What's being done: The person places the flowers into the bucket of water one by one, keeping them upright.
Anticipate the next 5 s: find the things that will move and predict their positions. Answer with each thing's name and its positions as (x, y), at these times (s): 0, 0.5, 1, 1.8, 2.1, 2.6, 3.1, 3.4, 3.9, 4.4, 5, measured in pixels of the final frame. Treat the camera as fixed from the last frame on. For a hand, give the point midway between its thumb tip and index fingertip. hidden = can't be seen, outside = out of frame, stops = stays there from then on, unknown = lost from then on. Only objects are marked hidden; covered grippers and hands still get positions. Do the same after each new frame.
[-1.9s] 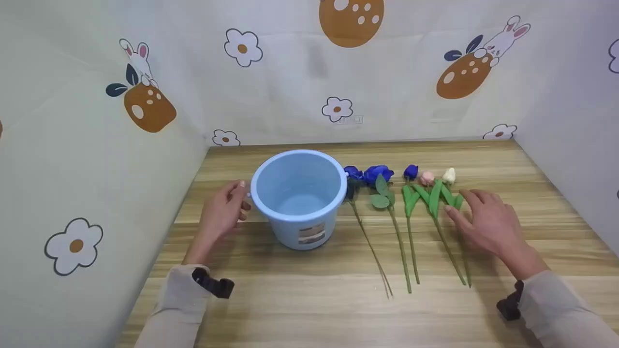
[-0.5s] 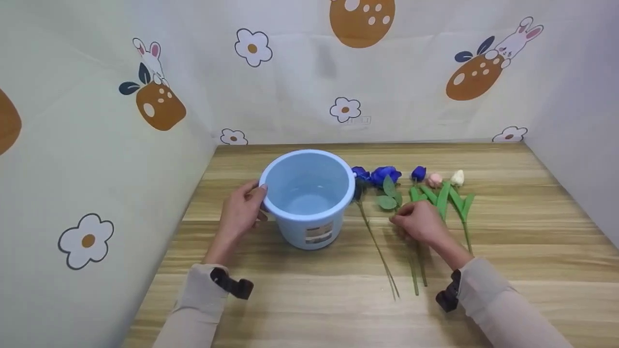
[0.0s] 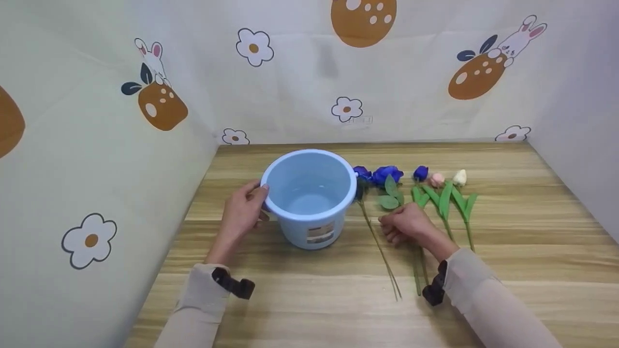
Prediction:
dark blue rose with thin stem: (368, 221) (368, 221) (368, 221) (365, 219) (363, 219) (362, 219) (361, 220) (360, 217) (361, 215) (363, 210) (365, 206)
right hand: (377, 228) (368, 227) (365, 227) (363, 228) (361, 227) (359, 227) (358, 227) (358, 224) (357, 220) (358, 215) (361, 211)

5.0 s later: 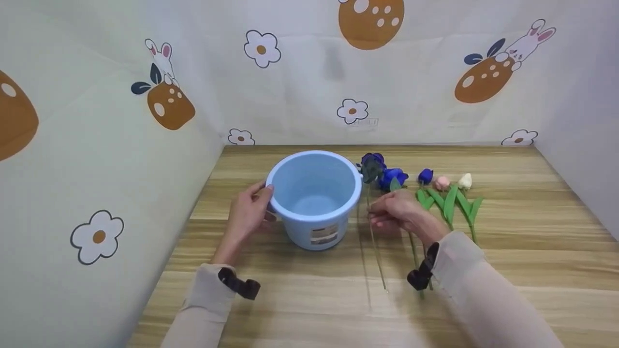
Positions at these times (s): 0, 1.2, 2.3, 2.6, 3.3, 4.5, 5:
dark blue rose with thin stem: (369, 208) (379, 191) (380, 177) (379, 173) (367, 163) (360, 152) (354, 149)
right hand: (365, 213) (373, 196) (373, 183) (373, 178) (362, 166) (354, 155) (351, 151)

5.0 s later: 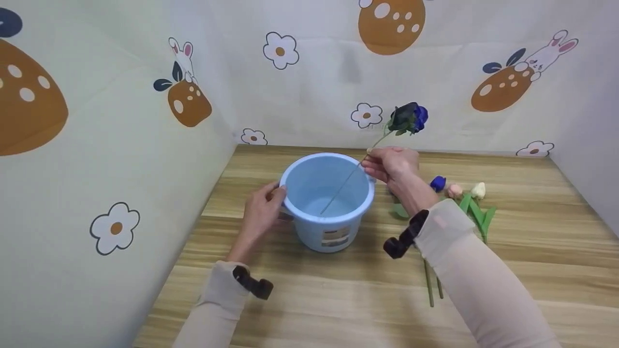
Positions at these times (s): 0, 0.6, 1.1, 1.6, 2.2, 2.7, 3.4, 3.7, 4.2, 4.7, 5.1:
dark blue rose with thin stem: (368, 153) (360, 149) (352, 148) (345, 148) (336, 147) (326, 150) (319, 153) (315, 154) (310, 157) (306, 161) (303, 162)
right hand: (365, 155) (359, 151) (349, 152) (340, 154) (329, 156) (321, 159) (313, 167) (310, 169) (307, 174) (303, 178) (301, 179)

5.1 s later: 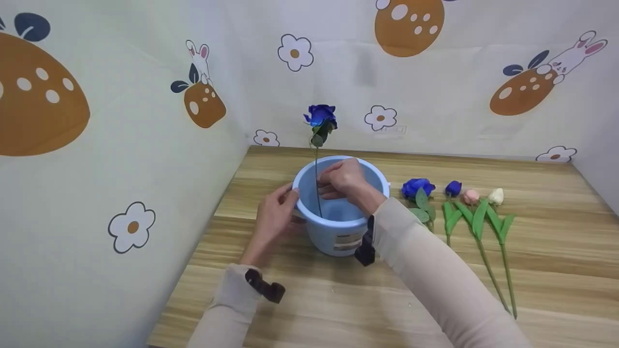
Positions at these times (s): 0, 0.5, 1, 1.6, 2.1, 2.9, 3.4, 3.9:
right hand: (314, 181) (314, 182) (314, 181) (315, 181) (316, 182) (326, 175) (338, 165) (357, 157)

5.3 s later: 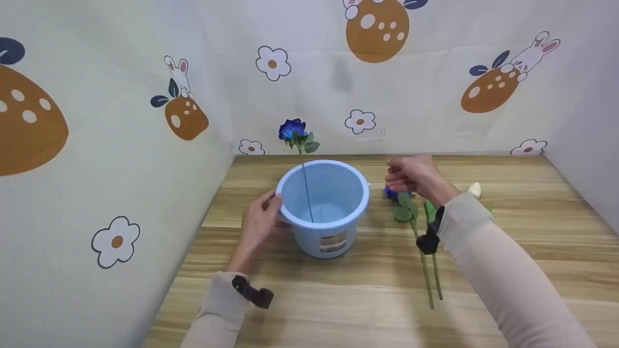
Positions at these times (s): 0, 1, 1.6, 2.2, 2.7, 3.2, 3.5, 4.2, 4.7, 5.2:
right hand: (384, 170) (400, 187) (408, 199) (412, 211) (411, 221) (410, 228) (410, 231) (410, 234) (405, 230) (405, 227)

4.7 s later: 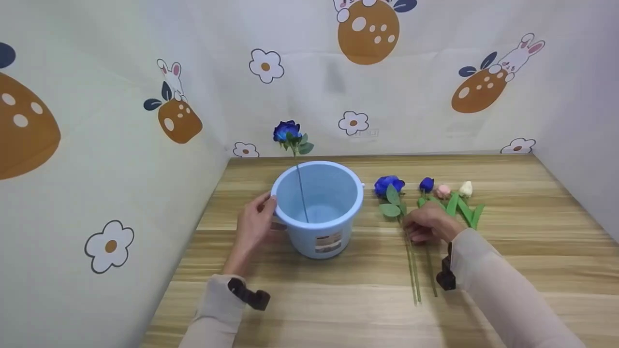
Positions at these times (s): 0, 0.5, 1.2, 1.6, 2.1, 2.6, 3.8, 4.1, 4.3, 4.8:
bright blue rose with light green leaves: (405, 232) (403, 226) (403, 216) (403, 211) (403, 203) (403, 199) (400, 191) (401, 188) (400, 186) (400, 181)
right hand: (399, 229) (399, 226) (398, 217) (398, 213) (399, 206) (399, 201) (397, 193) (396, 189) (395, 188) (395, 184)

